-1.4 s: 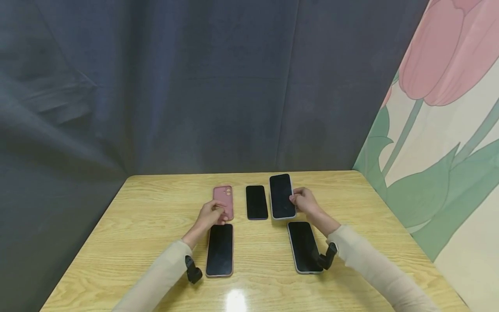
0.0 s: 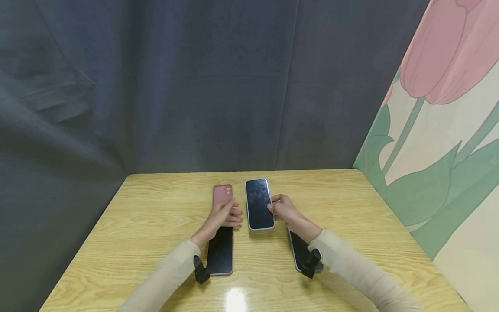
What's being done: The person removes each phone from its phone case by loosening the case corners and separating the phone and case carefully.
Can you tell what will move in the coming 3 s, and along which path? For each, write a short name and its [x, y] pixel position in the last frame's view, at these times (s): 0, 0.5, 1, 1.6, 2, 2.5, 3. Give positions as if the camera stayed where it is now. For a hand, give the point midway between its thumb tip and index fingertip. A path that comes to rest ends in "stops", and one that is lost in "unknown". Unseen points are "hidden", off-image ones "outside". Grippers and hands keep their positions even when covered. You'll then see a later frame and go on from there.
black-screened smartphone: [260, 204] [256, 206] [254, 208] [252, 210] [256, 210] [259, 214] [259, 216]
light blue phone case: [260, 205] [256, 207] [254, 209] [252, 211] [256, 211] [259, 215] [259, 217]
left hand: [241, 202] [247, 203] [255, 209] [255, 212] [258, 212] stops
right hand: [275, 204] [271, 206] [269, 208] [267, 210] [269, 197] stops

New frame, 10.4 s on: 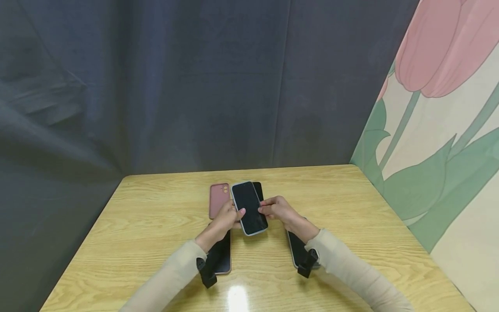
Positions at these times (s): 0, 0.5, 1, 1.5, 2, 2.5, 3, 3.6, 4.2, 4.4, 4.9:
black-screened smartphone: [249, 208] [249, 208] [248, 207] [249, 207] [254, 206] [262, 201] [276, 197] [292, 192] [307, 192] [310, 193] [313, 196]
right hand: [265, 207] [265, 207] [263, 207] [263, 207] [268, 207] [278, 200] [291, 195] [306, 192] [321, 192] [325, 193] [329, 195]

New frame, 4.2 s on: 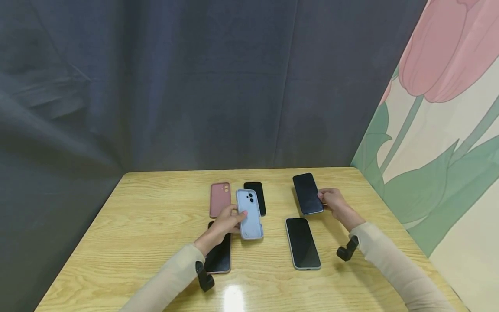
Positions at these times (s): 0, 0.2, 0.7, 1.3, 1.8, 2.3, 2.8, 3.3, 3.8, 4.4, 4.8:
black-screened smartphone: [308, 193] [311, 194] [314, 197] stops
right hand: [322, 194] [326, 195] [330, 197] [331, 198] [331, 199] [331, 198] [333, 199] [334, 199] [335, 197] stops

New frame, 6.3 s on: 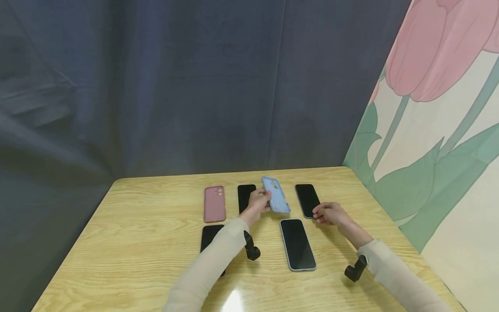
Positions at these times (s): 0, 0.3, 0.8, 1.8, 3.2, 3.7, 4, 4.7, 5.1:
left hand: [275, 192] [276, 192] [277, 193] [277, 196] [274, 196] [267, 193] [263, 192] [257, 194] [251, 199]
right hand: [321, 213] [317, 217] [314, 220] [313, 221] [306, 222] [300, 222] [295, 222] [287, 228] [280, 227]

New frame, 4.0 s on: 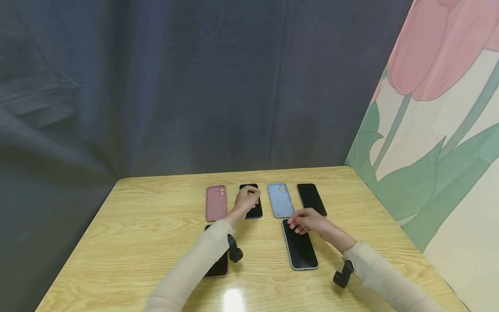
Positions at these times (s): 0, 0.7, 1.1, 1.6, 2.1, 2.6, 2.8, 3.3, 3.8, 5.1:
left hand: [265, 191] [259, 194] [253, 198] [248, 204] [236, 210] [223, 216] [220, 217] [216, 224] [213, 227] [211, 229]
right hand: [297, 222] [289, 227] [282, 226] [271, 228] [262, 230] [254, 230] [253, 230] [249, 231] [247, 233] [236, 237]

